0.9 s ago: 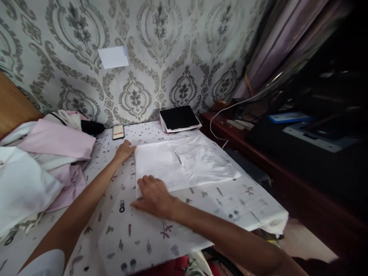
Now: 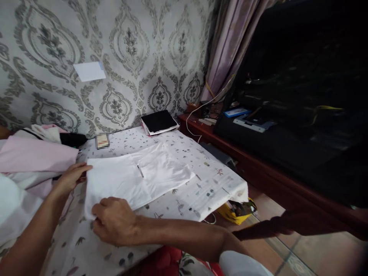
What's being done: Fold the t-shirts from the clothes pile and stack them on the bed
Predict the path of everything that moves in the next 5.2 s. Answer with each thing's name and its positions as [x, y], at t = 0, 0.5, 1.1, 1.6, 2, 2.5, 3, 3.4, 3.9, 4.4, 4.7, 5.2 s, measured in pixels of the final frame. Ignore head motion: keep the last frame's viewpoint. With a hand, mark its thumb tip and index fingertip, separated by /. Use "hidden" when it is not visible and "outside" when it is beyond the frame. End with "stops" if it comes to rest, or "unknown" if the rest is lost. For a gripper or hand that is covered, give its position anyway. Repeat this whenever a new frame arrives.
white t-shirt: [138, 176] [152, 171] [161, 175] [159, 167] [158, 169] [153, 168] [156, 177] stops
left hand: [94, 166]/[91, 165] [143, 136]/[140, 134] [165, 162]/[166, 159] [165, 186]/[167, 174] [159, 190]/[167, 184] [165, 173]/[170, 173] [157, 143]/[157, 144] [158, 141]/[158, 144] [158, 141]/[158, 141] [134, 150]/[132, 152] [134, 150]/[131, 153] [131, 153]/[131, 152]
right hand: [94, 223]/[95, 217] [165, 174]/[165, 175] [183, 175]/[183, 172] [187, 178]/[183, 168] [192, 180]/[185, 175] [169, 176]/[164, 168] [168, 180]/[163, 169] [167, 181]/[162, 170] [168, 181]/[162, 170] [162, 167]/[157, 160] [147, 155]/[150, 148] [148, 156]/[149, 151]

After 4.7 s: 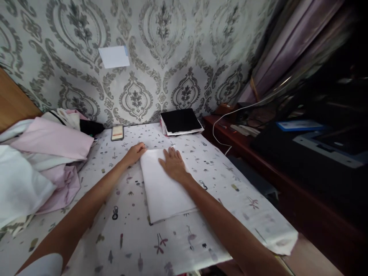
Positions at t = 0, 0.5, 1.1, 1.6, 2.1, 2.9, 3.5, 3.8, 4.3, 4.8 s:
white t-shirt: [166, 185] [165, 183] [165, 183] [171, 186] [153, 190] [180, 132] [184, 121] stops
left hand: [146, 149]/[143, 152] [142, 153]/[142, 151] [150, 221]/[156, 224] [149, 195]/[143, 189] [125, 186]/[126, 182] [158, 135]/[154, 123] [167, 124]/[165, 119] [166, 124]/[164, 119] [144, 153]/[146, 147] [78, 156]/[84, 154]
right hand: [159, 158]/[164, 149] [161, 159]/[162, 153] [154, 165]/[153, 157] [162, 156]/[158, 149] [169, 161]/[174, 159] [200, 121]/[197, 121] [204, 119]/[200, 116] [203, 117]/[202, 113] [177, 125]/[177, 119] [158, 145]/[155, 143]

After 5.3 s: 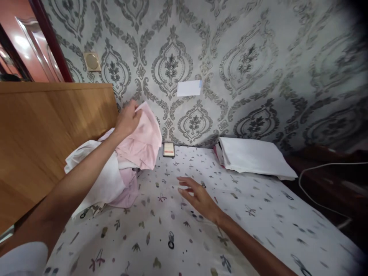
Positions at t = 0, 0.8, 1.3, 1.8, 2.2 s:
pink cartoon-print t-shirt: [140, 140] [191, 212] [224, 226] [205, 254] [216, 259]
left hand: [141, 112]/[141, 111] [161, 185]/[160, 183] [167, 217]/[167, 209] unknown
right hand: [179, 187]/[175, 178] [234, 200]/[240, 208] [256, 212]/[263, 219] outside/[301, 266] [260, 255]/[258, 261]

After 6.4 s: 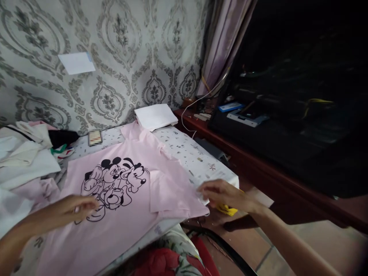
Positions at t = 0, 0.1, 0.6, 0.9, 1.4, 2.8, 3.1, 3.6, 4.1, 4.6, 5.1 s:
pink cartoon-print t-shirt: [124, 192] [124, 192] [135, 186] stops
right hand: [199, 193]/[196, 196] [193, 174]/[191, 176] [182, 165]/[182, 165] [189, 160]/[187, 160] [179, 192]/[177, 179] unknown

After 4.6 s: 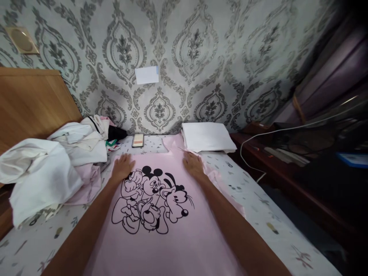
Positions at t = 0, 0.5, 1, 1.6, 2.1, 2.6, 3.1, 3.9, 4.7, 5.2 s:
left hand: [135, 161]/[131, 155] [163, 178]/[159, 166] [129, 171]/[124, 161] [109, 199]/[103, 186] [147, 224]/[140, 200] [99, 201]/[97, 198] [95, 200]/[95, 204] [141, 206]/[136, 186] [175, 254]/[181, 222] [162, 192]/[158, 176]
right hand: [185, 159]/[183, 155] [184, 159]/[182, 156] [176, 164]/[176, 163] [182, 182]/[180, 174] [183, 200]/[180, 188] [205, 205]/[202, 190] [221, 203]/[217, 194] [223, 205]/[219, 196] [224, 205]/[218, 195] [194, 196]/[190, 184]

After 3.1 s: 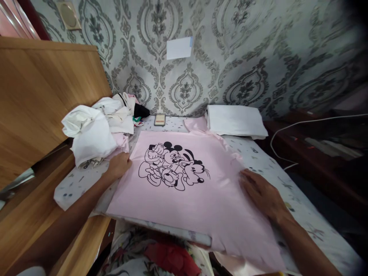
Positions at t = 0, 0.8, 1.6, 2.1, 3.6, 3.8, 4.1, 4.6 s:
left hand: [129, 159]/[128, 162] [164, 169]/[160, 155] [192, 204]/[199, 185] [183, 162]/[180, 150] [156, 144]/[155, 139] [156, 144]/[155, 139] [155, 143]/[154, 138] [153, 140]/[150, 134]
right hand: [241, 178]/[238, 172] [243, 180]/[239, 174] [244, 179]/[238, 172] [214, 169]/[211, 160] unknown

